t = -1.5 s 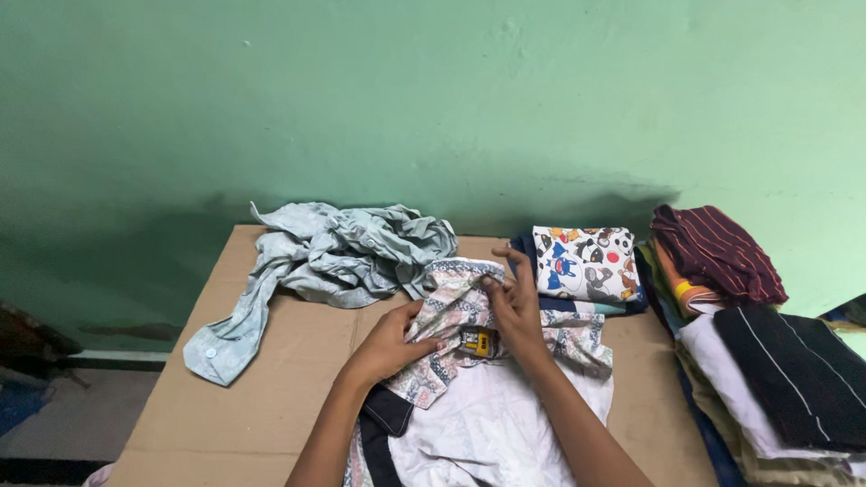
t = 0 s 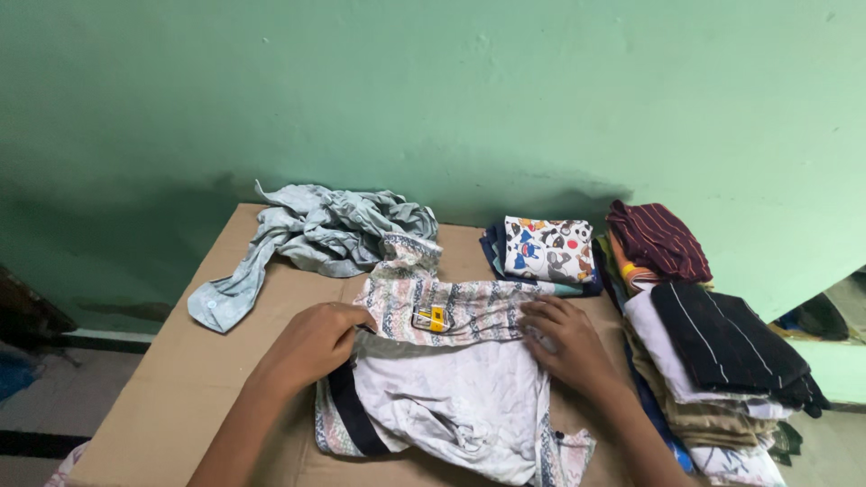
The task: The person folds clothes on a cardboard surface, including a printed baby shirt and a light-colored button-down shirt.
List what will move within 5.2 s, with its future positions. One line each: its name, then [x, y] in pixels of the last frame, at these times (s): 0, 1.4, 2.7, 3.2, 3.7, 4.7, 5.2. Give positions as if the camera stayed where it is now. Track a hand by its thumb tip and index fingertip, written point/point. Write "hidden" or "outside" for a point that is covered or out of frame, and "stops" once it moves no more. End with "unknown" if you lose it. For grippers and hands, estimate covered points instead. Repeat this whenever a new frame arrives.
pastel striped printed baby shirt with black collar: [453, 363] [443, 360] [434, 369] [431, 386] [436, 382] [435, 376] [436, 374]
left hand: [348, 332]/[370, 326] [501, 454]/[545, 418] [410, 378]/[394, 293] [407, 385]/[400, 304] [402, 365]/[404, 346] [417, 320]/[421, 319] [441, 331]/[416, 303]
right hand: [527, 341]/[523, 321] [531, 289]/[534, 286] [507, 336]/[518, 301] [445, 356]/[414, 338] [462, 325]/[444, 314] stops

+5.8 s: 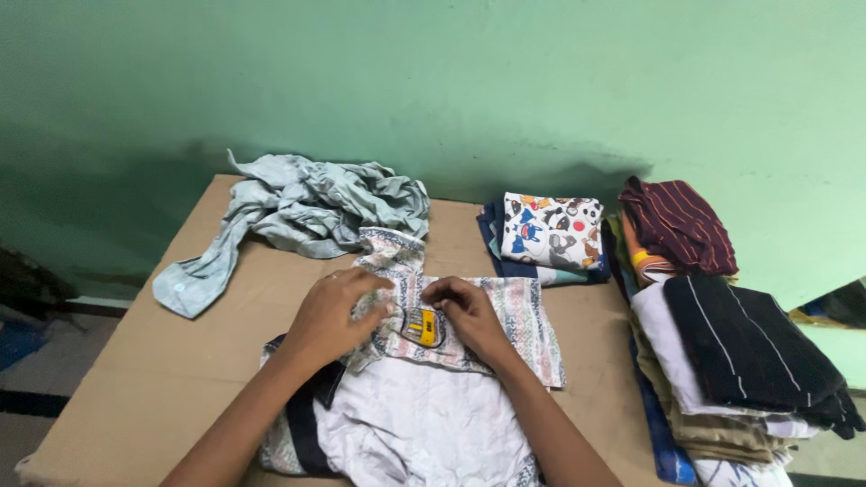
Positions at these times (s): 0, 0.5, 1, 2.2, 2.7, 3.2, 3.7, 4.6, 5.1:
pastel striped printed baby shirt with black collar: [419, 368] [425, 367] [425, 375] [420, 361] [425, 372] [421, 367] [419, 376] [425, 354] [421, 317]
left hand: [379, 306]/[384, 275] [363, 361]/[366, 277] [393, 343]/[404, 290] [409, 318]/[412, 280] [401, 337]/[412, 291] [303, 414]/[293, 393] [270, 448]/[280, 432] [307, 341]/[302, 311] [302, 307]/[303, 290]
right hand: [447, 311]/[428, 298] [457, 327]/[461, 280] [417, 283]/[423, 273] [427, 296]/[435, 261] [507, 326]/[515, 285] [581, 466]/[576, 426] [612, 483]/[601, 460] [530, 393]/[568, 357] [515, 344]/[518, 321]

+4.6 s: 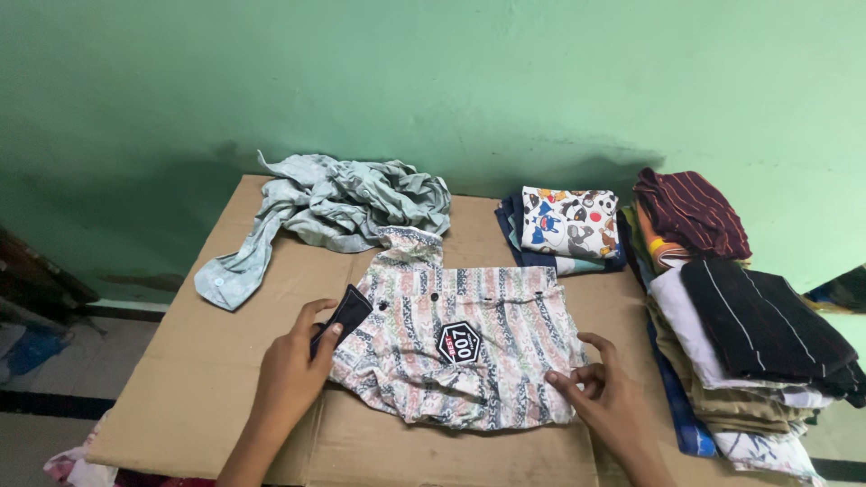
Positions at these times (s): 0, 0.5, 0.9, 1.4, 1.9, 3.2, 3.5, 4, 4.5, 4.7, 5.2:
pastel striped printed baby shirt with black collar: [449, 341] [443, 307] [441, 315] [444, 318] [442, 345] [448, 357] [450, 356] [407, 301] [402, 278] [405, 278] [408, 286]
left hand: [340, 328]/[333, 300] [332, 297]/[332, 281] [457, 404]/[445, 343] [392, 362]/[410, 342] [344, 344]/[335, 323] [331, 336]/[321, 305] [421, 337]/[420, 301] [381, 284]/[375, 253] [369, 267]/[364, 235] [371, 283]/[375, 258] [358, 372]/[369, 354]
right hand: [550, 376]/[584, 342] [533, 331]/[535, 310] [546, 352]/[548, 315] [541, 376]/[545, 317] [541, 403]/[543, 323] [597, 413]/[582, 368] [489, 336]/[501, 295] [443, 275]/[456, 240] [440, 254]/[451, 226] [446, 272]/[440, 251] [438, 350]/[439, 338]

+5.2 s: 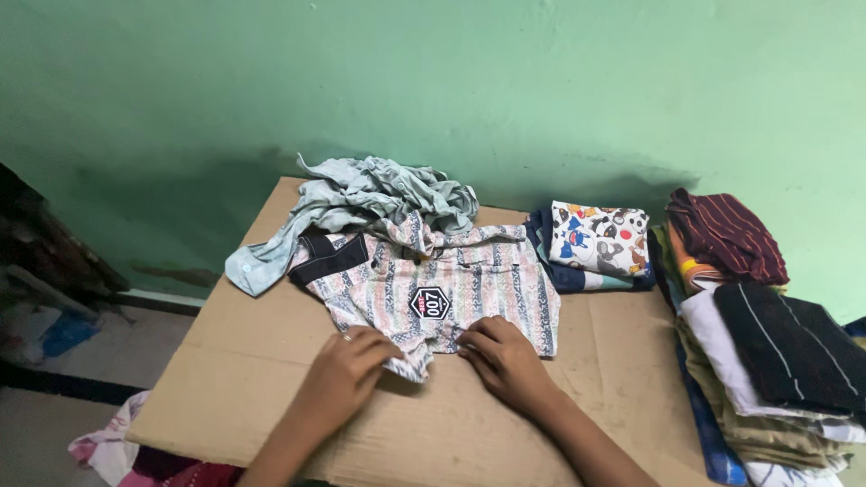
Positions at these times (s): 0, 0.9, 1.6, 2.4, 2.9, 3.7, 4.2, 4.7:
left hand: [381, 369]/[393, 352] [390, 363]/[381, 295] [389, 331]/[387, 278] [400, 331]/[411, 284] [394, 326]/[402, 285] [405, 320]/[411, 281] [387, 330]/[400, 289] [317, 354]/[335, 333]
right hand: [462, 355]/[463, 344] [509, 357]/[509, 349] [377, 314]/[395, 272] [439, 312]/[465, 275] [481, 322]/[499, 279] [426, 314]/[439, 274] [527, 326]/[536, 285] [543, 367]/[539, 335]

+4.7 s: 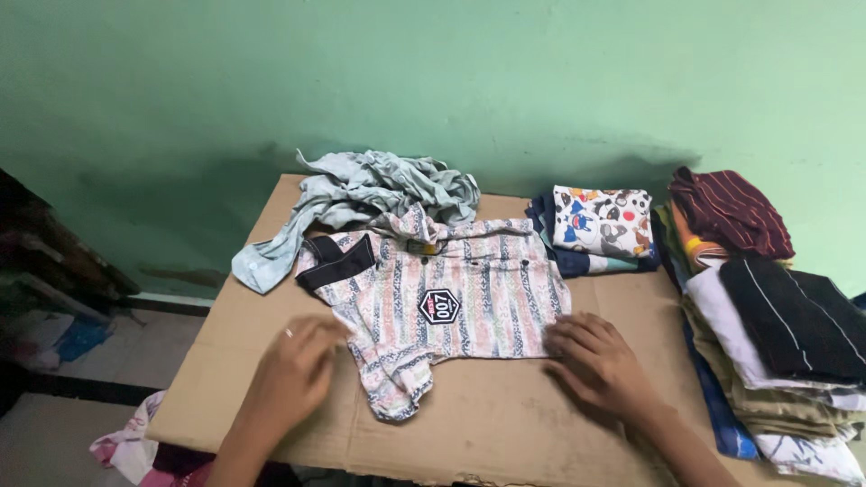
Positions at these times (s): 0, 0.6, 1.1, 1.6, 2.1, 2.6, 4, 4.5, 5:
pastel striped printed baby shirt with black collar: [441, 292] [448, 334] [480, 417] [471, 412] [474, 422] [465, 420] [473, 328] [468, 329] [477, 333]
left hand: [329, 359]/[345, 337] [371, 430]/[375, 409] [358, 407]/[352, 418] [371, 343]/[373, 328] [402, 355]/[398, 327] [391, 334]/[388, 324] [423, 351]/[411, 303] [391, 344]/[389, 312] [397, 367]/[389, 316]
right hand: [554, 364]/[548, 333] [594, 405]/[582, 384] [678, 395]/[665, 388] [591, 343]/[583, 351] [586, 370]/[577, 373] [565, 366]/[570, 363] [628, 380]/[625, 370] [652, 356]/[642, 350] [646, 356]/[644, 336]

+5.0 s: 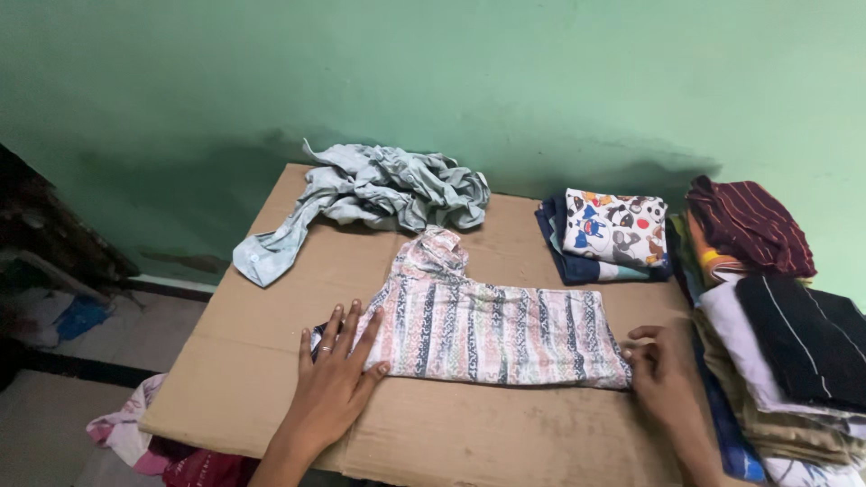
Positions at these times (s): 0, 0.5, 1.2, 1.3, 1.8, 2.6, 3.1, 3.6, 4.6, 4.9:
left hand: [384, 364]/[376, 312] [423, 351]/[417, 305] [415, 326]/[407, 287] [407, 300]/[402, 282] [436, 298]/[433, 273] [481, 375]/[508, 348] [442, 347]/[449, 313] [440, 347]/[452, 308] [442, 349]/[452, 311] [446, 353]/[446, 319]
right hand: [635, 352]/[635, 332] [420, 356]/[424, 309] [542, 333]/[552, 290] [545, 329]/[552, 298] [441, 269]/[436, 257] [427, 238]/[430, 233] [412, 236]/[413, 228] [397, 232]/[416, 235] [396, 230]/[396, 229] [389, 265]/[371, 260]

